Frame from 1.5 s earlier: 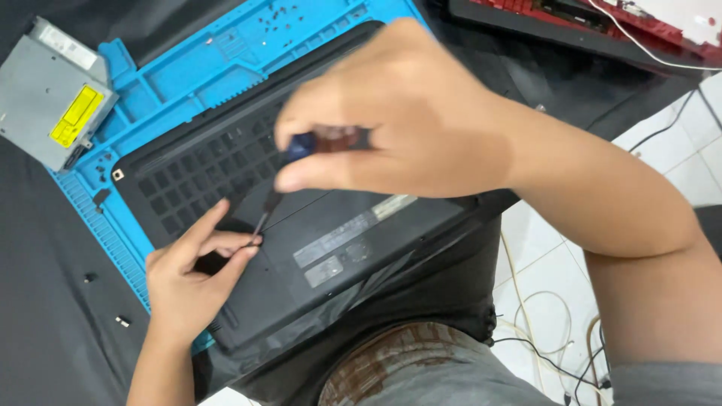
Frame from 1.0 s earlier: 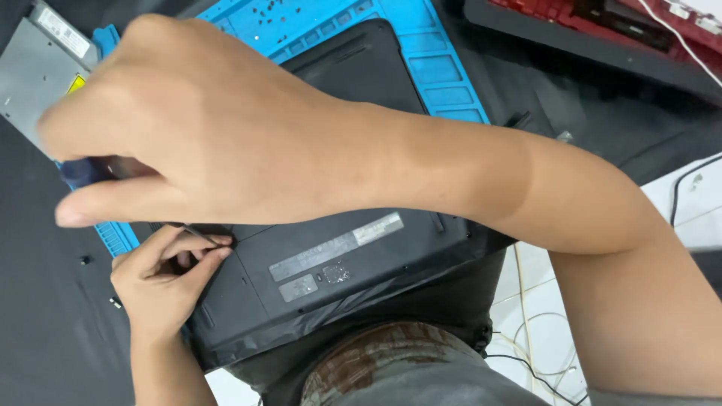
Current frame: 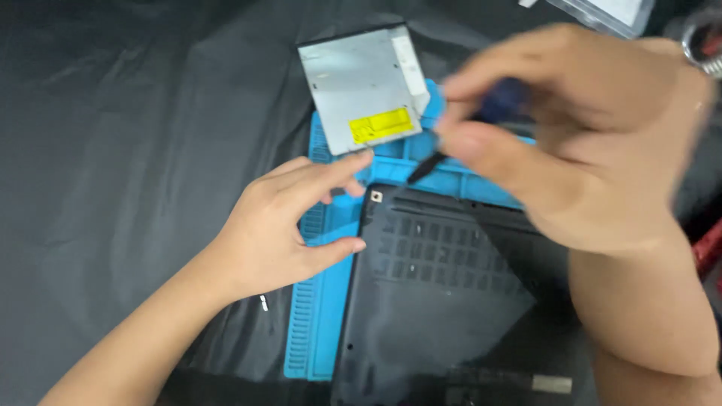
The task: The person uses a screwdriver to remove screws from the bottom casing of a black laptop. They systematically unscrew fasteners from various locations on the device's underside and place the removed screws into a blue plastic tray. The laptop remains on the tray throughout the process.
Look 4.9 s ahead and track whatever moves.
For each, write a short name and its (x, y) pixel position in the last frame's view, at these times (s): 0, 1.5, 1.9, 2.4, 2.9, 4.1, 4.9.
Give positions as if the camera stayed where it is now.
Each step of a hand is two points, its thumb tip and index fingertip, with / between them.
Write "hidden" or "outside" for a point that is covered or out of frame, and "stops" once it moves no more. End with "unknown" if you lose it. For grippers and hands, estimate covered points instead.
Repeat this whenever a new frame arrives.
black screwdriver with blue cap: (457, 142) (447, 134) (434, 137) (432, 168) (389, 141) (404, 127) (397, 151)
left hand: (353, 246)/(367, 159) (336, 247)/(349, 210) (337, 243)/(349, 209) (337, 243)/(356, 198) (336, 240)/(354, 195) stops
right hand: (444, 133)/(460, 95) (497, 126)/(489, 44) (470, 152)/(469, 72) (441, 196)/(457, 137) (407, 141)/(411, 62) (390, 146)/(423, 42) (394, 141)/(409, 49)

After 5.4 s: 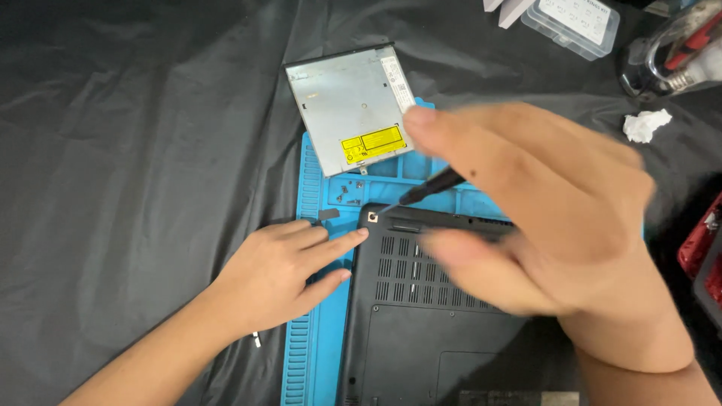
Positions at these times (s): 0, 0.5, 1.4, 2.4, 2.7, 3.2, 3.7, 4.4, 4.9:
black screwdriver with blue cap: (440, 183) (430, 201) (428, 197) (425, 199) (424, 203) (410, 210) (430, 188) (413, 216) (439, 200)
right hand: (420, 209)/(427, 121) (433, 186)/(433, 132) (424, 203)/(420, 138) (413, 194)/(431, 151) (402, 203)/(414, 154) (397, 214)/(416, 169) (427, 187)/(428, 146) (426, 211)/(428, 163) (440, 198)/(434, 139)

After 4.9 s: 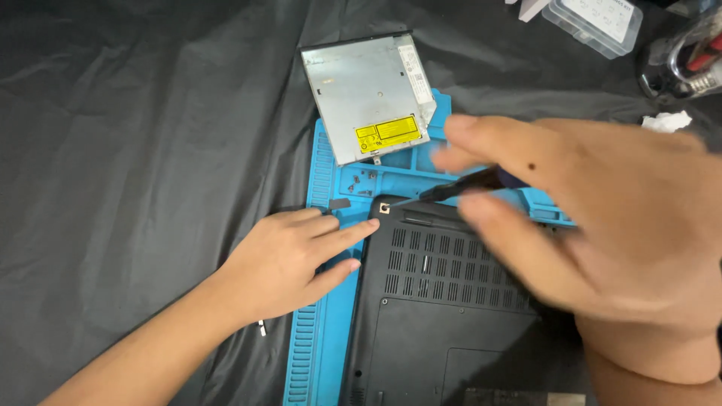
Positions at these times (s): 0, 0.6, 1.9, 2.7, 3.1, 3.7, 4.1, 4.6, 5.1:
black screwdriver with blue cap: (460, 187) (457, 172) (625, 224) (715, 229) (635, 219) (604, 175) (675, 153) (717, 152) (719, 141)
left hand: (354, 266)/(372, 224) (353, 265)/(372, 223) (351, 215)/(358, 195) (363, 193)/(358, 189) (346, 195)/(347, 192) (370, 209)/(369, 208) (399, 231)/(404, 223) (467, 267)/(496, 251) (455, 222)/(455, 218)
right hand: (461, 185)/(458, 122) (455, 168)/(482, 78) (583, 224)/(618, 138) (664, 226)/outside (611, 210)/(679, 119) (642, 174)/outside outside outside outside

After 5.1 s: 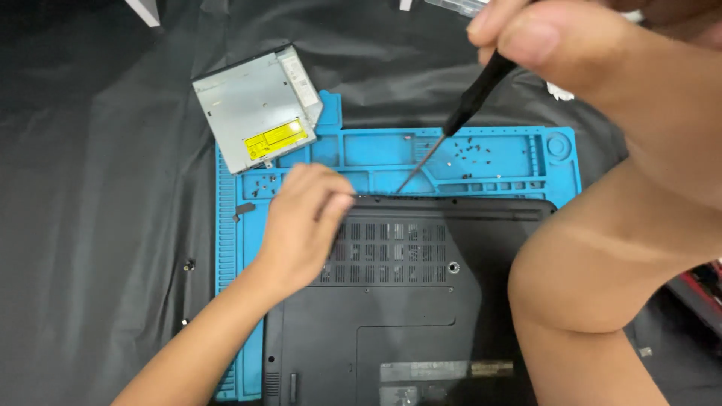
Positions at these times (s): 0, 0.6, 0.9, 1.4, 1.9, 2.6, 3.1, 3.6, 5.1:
black screwdriver with blue cap: (487, 81) (421, 51) (426, 48) (441, 56) (428, 63) (431, 57) (423, 56) (421, 69) (390, 48)
left hand: (353, 207)/(353, 204) (319, 177)/(321, 172) (320, 177)/(322, 172) (323, 179)/(324, 173) (321, 177)/(324, 172) (323, 180)/(329, 179) (323, 179)/(327, 178) (324, 177)/(330, 174) (316, 172)/(324, 169)
right hand: (547, 50)/(533, 28) (486, 7)/(463, 12) (498, 32)/outside (495, 15)/outside (475, 24)/outside (488, 23)/outside (501, 21)/outside (478, 25)/outside outside

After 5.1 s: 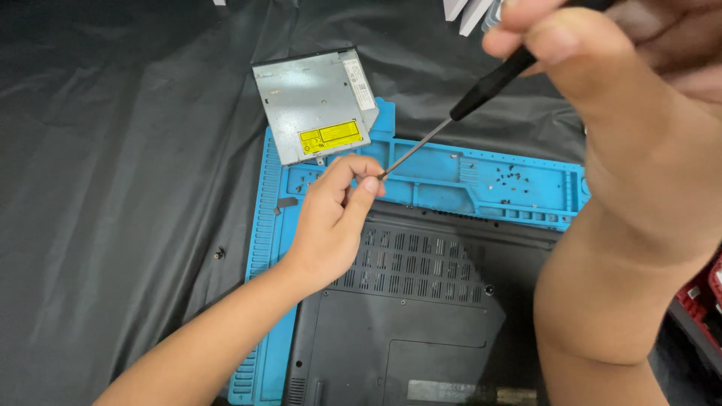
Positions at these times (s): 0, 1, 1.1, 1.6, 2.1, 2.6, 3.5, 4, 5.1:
black screwdriver with blue cap: (502, 77) (521, 141) (529, 153) (691, 196) outside outside outside outside outside
small black screw: (381, 177) (413, 212) hidden hidden hidden hidden hidden hidden hidden
left hand: (374, 182)/(380, 179) (415, 218)/(417, 180) (419, 228)/(423, 182) (421, 269)/(431, 231) (416, 277)/(427, 243) (409, 278)/(423, 241) (408, 276)/(424, 241) stops
right hand: (641, 26)/(638, 34) (547, 107)/(634, 30) (565, 135)/(634, 73) outside outside outside outside outside outside

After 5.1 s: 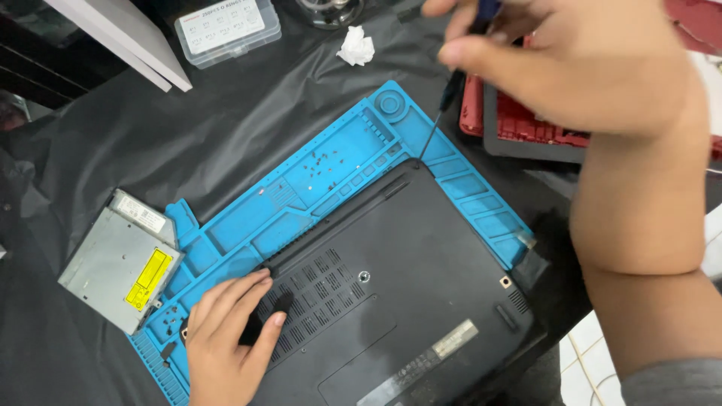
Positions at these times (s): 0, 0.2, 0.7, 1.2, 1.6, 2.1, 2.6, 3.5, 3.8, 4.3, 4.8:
black screwdriver with blue cap: (455, 83) (446, 102) (488, 59) (525, 48) (510, 58) (496, 75) (485, 73) (495, 67) (465, 91) (476, 87) (471, 82)
left hand: (280, 315)/(265, 281) (280, 309)/(264, 282) (421, 193)/(404, 155) (418, 183)/(409, 181) (412, 179)/(404, 179) (409, 178)/(404, 176) (411, 178)/(405, 178) (412, 177)/(404, 176) (409, 178)/(403, 176) (411, 177)/(405, 168) (420, 195)/(401, 157)
right hand: (456, 45)/(448, 17) (441, 65)/(428, 30) (478, 22)/outside outside (499, 6)/outside (483, 29)/outside (477, 31)/outside (496, 23)/outside (453, 59)/(437, 7) (459, 87)/outside (454, 61)/outside

